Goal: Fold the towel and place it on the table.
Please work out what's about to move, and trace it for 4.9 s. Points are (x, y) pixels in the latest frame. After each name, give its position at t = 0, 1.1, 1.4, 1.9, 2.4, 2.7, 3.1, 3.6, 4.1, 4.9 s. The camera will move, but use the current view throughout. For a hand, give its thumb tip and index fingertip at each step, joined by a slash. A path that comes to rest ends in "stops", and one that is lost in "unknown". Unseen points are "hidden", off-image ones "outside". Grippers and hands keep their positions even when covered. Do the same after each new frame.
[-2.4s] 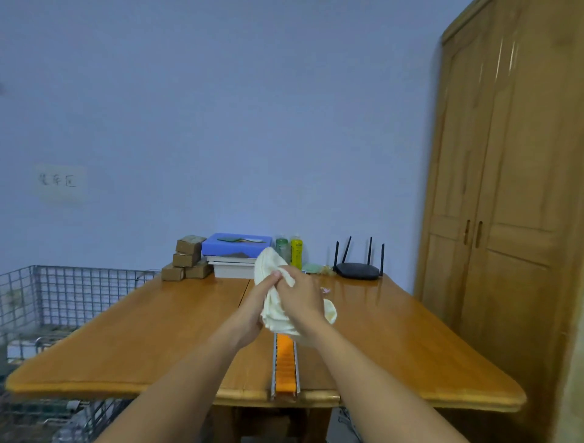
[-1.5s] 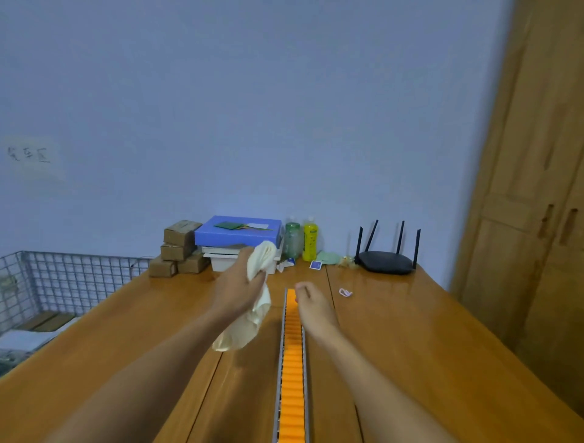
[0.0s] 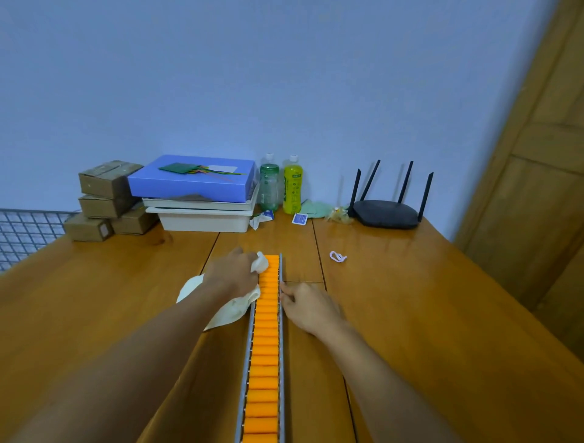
white towel: (224, 294) (200, 377) (191, 412) outside outside outside outside outside outside outside
left hand: (256, 270)/(256, 252) (248, 337)/(251, 307) (245, 367)/(247, 330) (236, 435)/(241, 382) outside outside outside outside outside outside
right hand: (282, 291)/(279, 281) (288, 347)/(283, 362) (288, 377)/(285, 399) outside outside outside outside outside outside outside

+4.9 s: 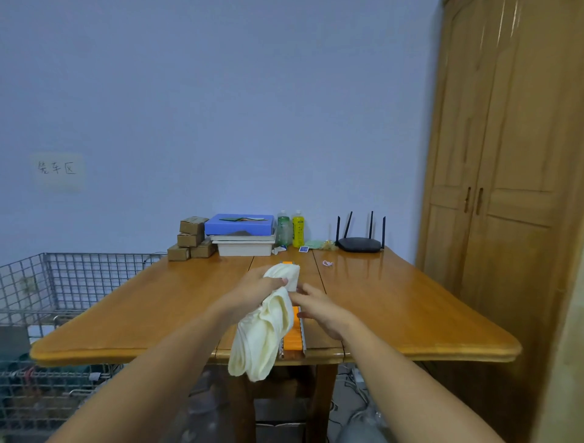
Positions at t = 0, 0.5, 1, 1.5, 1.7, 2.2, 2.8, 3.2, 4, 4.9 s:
white towel: (265, 324) (281, 298) (292, 286) (296, 287) (296, 278) (302, 273) (304, 268) (302, 269) (317, 264) (307, 253)
left hand: (287, 277)/(288, 270) (285, 256)/(287, 257) (278, 279)/(284, 266) (279, 244)/(284, 251) (278, 236)/(282, 242) (273, 231)/(277, 236) (270, 238)/(275, 244) (267, 240)/(272, 245) (299, 237)/(302, 237) (288, 221)/(296, 222)
right hand: (280, 291)/(281, 285) (286, 268)/(290, 262) (294, 248)/(301, 251) (286, 250)/(291, 251) (299, 244)/(302, 247) (320, 256)/(315, 267) (334, 238)/(327, 244) (331, 240)/(325, 246) (318, 233)/(321, 246) (331, 226)/(322, 238)

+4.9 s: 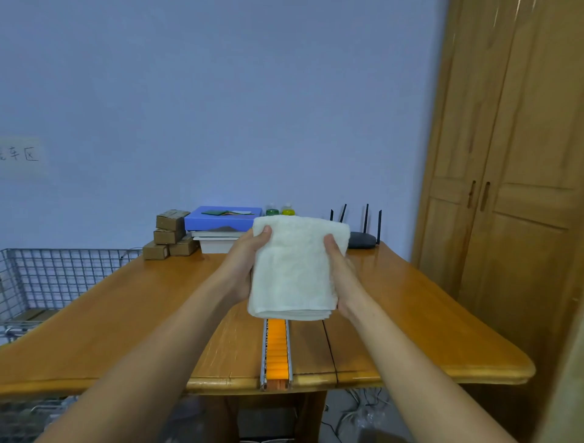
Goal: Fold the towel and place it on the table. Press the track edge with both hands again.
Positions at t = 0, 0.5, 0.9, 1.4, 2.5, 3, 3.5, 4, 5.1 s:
white towel: (295, 267) (288, 267) (287, 269) (314, 279) (345, 328) (353, 327) stops
left hand: (271, 228)/(282, 228) (253, 228)/(260, 231) (249, 230)/(257, 234) (282, 245)/(283, 251) (319, 306)/(314, 308) (279, 273)/(277, 277) (268, 281)/(269, 279) stops
right hand: (324, 235)/(313, 245) (325, 231)/(321, 244) (323, 234)/(320, 248) (345, 244)/(341, 259) (361, 304)/(375, 310) (343, 292)/(348, 293) (284, 266)/(291, 268) (267, 258)/(277, 264) (275, 266)/(283, 274)

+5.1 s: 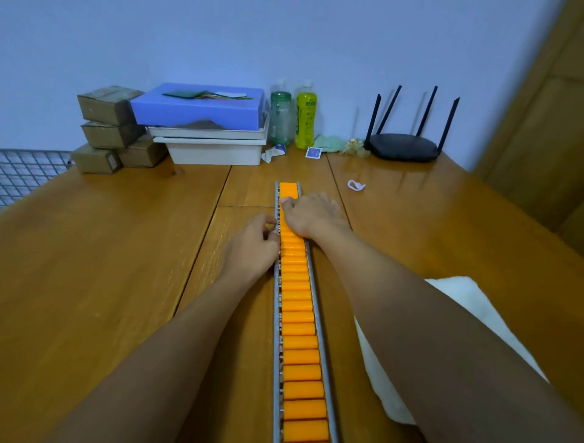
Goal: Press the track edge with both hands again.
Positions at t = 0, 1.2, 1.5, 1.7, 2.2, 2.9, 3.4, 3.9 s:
left hand: (277, 228)/(278, 219) (274, 256)/(279, 249) (275, 273)/(276, 262) (274, 285)/(277, 273) (276, 325)/(278, 304) (279, 423)/(277, 385) outside outside
right hand: (289, 195)/(301, 205) (297, 249)/(303, 248) (301, 261)/(307, 259) (303, 271)/(310, 273) (310, 306)/(316, 302) (327, 414)/(337, 397) outside outside

